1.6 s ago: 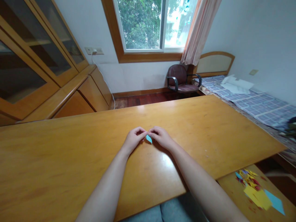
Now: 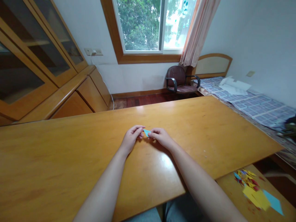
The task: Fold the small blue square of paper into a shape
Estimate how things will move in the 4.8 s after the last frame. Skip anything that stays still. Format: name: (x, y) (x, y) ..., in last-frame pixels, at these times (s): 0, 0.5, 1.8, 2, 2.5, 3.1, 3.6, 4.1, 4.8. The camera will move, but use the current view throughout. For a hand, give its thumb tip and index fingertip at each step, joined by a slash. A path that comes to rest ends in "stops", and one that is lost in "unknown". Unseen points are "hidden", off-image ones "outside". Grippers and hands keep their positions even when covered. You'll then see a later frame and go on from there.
left hand: (142, 129)/(144, 128) (145, 133)/(144, 131) (145, 131)/(146, 129) (144, 131)/(145, 130) (144, 130)/(144, 132) (145, 131)/(144, 135) (140, 127)/(142, 130) (143, 128)/(143, 132) (144, 129)/(144, 130)

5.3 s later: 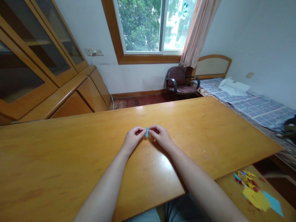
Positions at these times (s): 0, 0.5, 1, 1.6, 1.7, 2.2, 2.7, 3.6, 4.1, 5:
right hand: (149, 131)/(148, 131) (150, 131)/(148, 130) (149, 132)/(150, 133) (148, 134)/(150, 135) (148, 134)/(150, 135) (149, 134)/(149, 135) (148, 133)/(148, 134) (146, 135)/(146, 136) stops

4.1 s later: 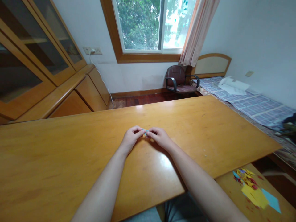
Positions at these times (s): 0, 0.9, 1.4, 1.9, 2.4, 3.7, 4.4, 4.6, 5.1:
left hand: (146, 131)/(144, 134) (146, 131)/(144, 134) (145, 130)/(144, 133) (145, 130)/(144, 133) (144, 129)/(142, 133) (140, 126)/(140, 129) (145, 130)/(145, 132) stops

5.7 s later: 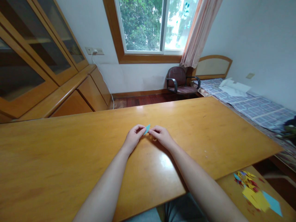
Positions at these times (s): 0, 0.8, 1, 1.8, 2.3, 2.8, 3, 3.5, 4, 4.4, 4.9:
right hand: (149, 131)/(149, 134) (149, 133)/(150, 133) (148, 133)/(150, 132) (149, 132)/(151, 128) (149, 134)/(148, 133) (150, 134)/(148, 133) (150, 134)/(149, 133) (150, 134)/(148, 133) (150, 133)/(149, 132) stops

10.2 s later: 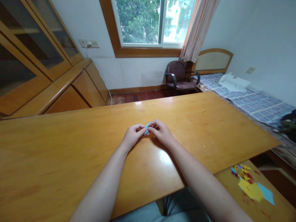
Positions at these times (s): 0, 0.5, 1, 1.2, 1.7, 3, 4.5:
right hand: (149, 129)/(149, 128) (149, 129)/(149, 128) (150, 127)/(150, 125) (150, 127)/(152, 122) (149, 127)/(152, 122) (149, 127)/(152, 122) (151, 125)/(154, 120)

